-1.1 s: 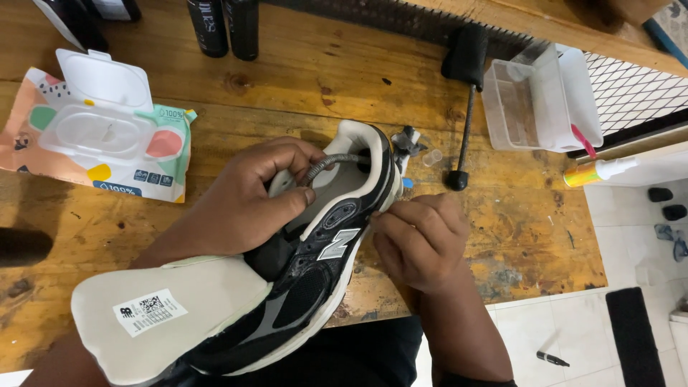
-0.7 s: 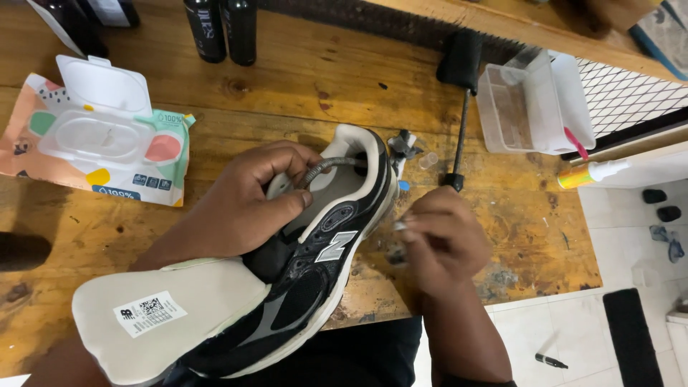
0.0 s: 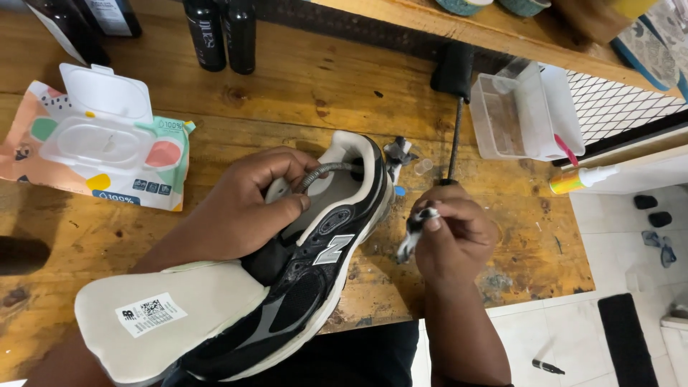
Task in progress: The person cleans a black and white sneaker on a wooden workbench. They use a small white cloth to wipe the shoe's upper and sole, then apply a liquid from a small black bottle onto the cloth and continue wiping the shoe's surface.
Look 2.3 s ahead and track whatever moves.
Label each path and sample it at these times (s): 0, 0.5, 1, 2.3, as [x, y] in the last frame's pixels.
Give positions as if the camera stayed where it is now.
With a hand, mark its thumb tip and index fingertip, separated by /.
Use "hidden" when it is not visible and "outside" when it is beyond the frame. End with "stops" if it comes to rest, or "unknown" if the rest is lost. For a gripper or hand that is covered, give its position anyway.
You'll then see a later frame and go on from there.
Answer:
small stained white cloth: [414, 231] [365, 235] [359, 233] [353, 233]
right hand: [428, 217]/[432, 213] [373, 229]/[372, 230] [362, 226]/[366, 230] [362, 233]/[358, 234]

